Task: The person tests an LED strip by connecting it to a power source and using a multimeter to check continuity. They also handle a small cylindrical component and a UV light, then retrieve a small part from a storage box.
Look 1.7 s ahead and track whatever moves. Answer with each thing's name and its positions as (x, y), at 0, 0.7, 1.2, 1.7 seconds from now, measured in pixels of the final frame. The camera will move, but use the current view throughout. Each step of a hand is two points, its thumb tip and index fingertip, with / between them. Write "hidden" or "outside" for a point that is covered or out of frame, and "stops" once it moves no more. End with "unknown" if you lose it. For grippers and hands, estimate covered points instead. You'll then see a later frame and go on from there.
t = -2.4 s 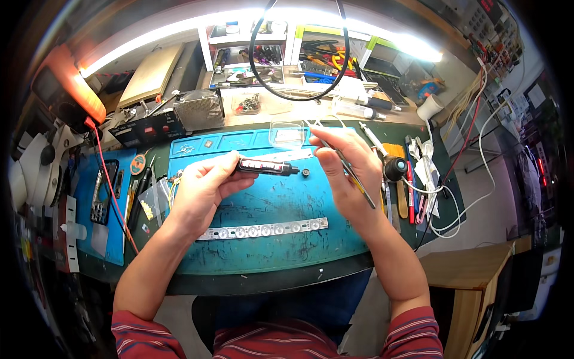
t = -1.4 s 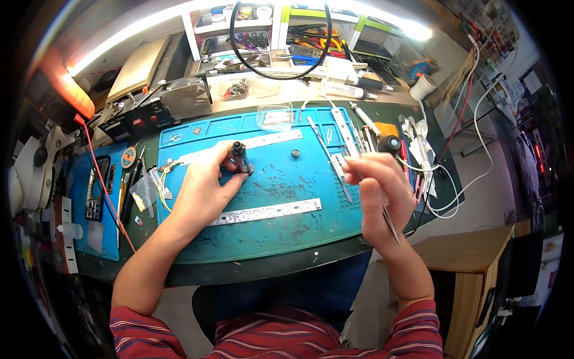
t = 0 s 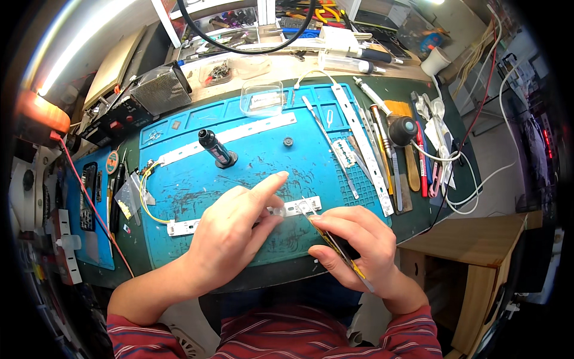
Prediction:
left hand: (273, 221)/(284, 174) (269, 215)/(266, 161) stops

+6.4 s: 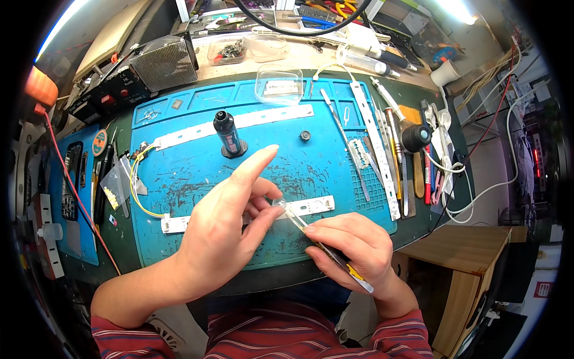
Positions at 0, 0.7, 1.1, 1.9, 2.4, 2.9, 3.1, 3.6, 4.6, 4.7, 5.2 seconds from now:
metal tweezers with yellow grip: (330, 251) (367, 236) (369, 243) (368, 244) (370, 236) (372, 184) (373, 184) (392, 199) (379, 202) stops
right hand: (310, 248)/(310, 231) (339, 231)/(351, 210) (337, 232)/(350, 212) (337, 235)/(349, 215) (338, 231)/(352, 212) (369, 209)/(371, 196) (363, 207)/(368, 197) (378, 200)/(389, 179) (407, 147)/(422, 133) stops

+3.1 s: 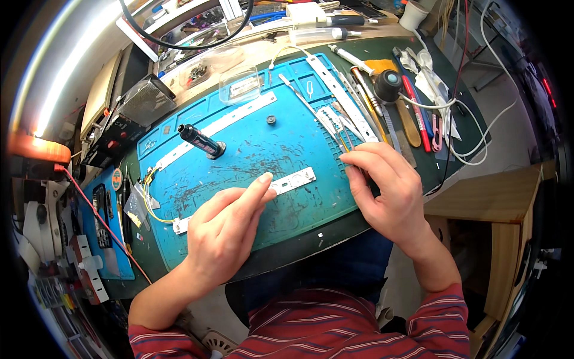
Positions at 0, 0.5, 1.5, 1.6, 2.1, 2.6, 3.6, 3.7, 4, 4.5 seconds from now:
metal tweezers with yellow grip: (344, 144) (372, 154) (363, 157) stops
black UV lamp with white cord: (387, 84) (387, 84) (389, 86) (388, 86) (390, 86) (369, 129) (276, 185) stops
left hand: (259, 205)/(268, 172) (262, 202)/(271, 163) (259, 193)/(253, 147) (257, 193)/(247, 146) (249, 190)/(227, 141) (237, 186)/(205, 144) (223, 180)/(191, 138) (224, 179)/(191, 138) (222, 180)/(194, 138) (179, 163)/(138, 123)
right hand: (352, 172)/(350, 160) (367, 162)/(369, 136) (390, 100)/(398, 81) (389, 101)/(398, 81) (389, 100)/(398, 78) (371, 144)/(376, 92) (299, 201)/(271, 163) (299, 200)/(271, 163) (297, 200)/(267, 159) (281, 210)/(269, 147)

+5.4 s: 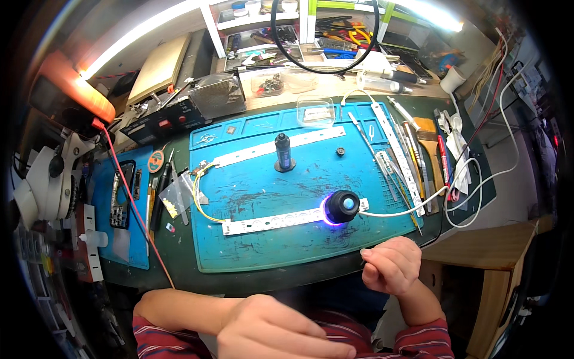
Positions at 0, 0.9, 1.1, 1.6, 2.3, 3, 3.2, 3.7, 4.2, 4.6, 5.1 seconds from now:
left hand: outside (302, 280)/(299, 275) (293, 286)/(296, 280) (294, 276)/(302, 272) (291, 272)/(299, 271) (289, 268)/(307, 266) (289, 268)/(307, 266) (285, 267)/(300, 263) (282, 265)/(299, 263) (285, 263)/(300, 261) (284, 261)/(303, 258)
right hand: (364, 259)/(364, 251) (371, 263)/(372, 255) (365, 254)/(365, 246) (371, 248)/(369, 243) (413, 193)/(413, 181) (368, 85)/(368, 63) (378, 91)/(382, 71) (372, 79)/(381, 77) (347, 63)/(347, 59) (351, 59)/(348, 54) (360, 56)/(361, 56)

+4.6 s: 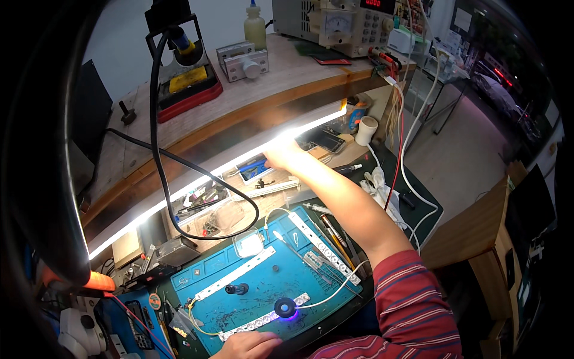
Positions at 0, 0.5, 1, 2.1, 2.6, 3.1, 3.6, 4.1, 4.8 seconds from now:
right hand: (270, 155)/(266, 150) (277, 149)/(278, 147) (318, 156)/(328, 137) (333, 118)/(336, 118) (323, 145)/(331, 132) (312, 142)/(314, 135) (245, 174)/(246, 168) (224, 192)/(215, 190) (275, 160)/(274, 152)

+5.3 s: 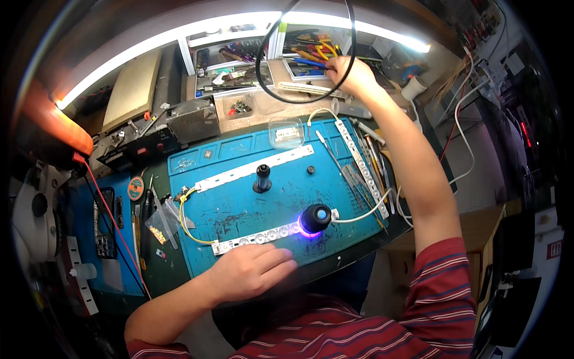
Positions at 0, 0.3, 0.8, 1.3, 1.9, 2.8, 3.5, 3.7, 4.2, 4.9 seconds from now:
left hand: (278, 273)/(291, 265) (277, 272)/(290, 265) (271, 269)/(286, 265) (270, 278)/(287, 268) (268, 275)/(286, 267) (295, 289)/(301, 280) (292, 302)/(297, 288) (289, 301)/(296, 287) stops
right hand: (328, 72)/(329, 67) (344, 75)/(344, 74) (347, 94)/(346, 101) (354, 107)/(355, 107) (345, 113)/(345, 115) (340, 92)/(336, 62) (307, 30)/(313, 28) (306, 30)/(312, 28) (301, 29)/(307, 28) (299, 28)/(305, 27)

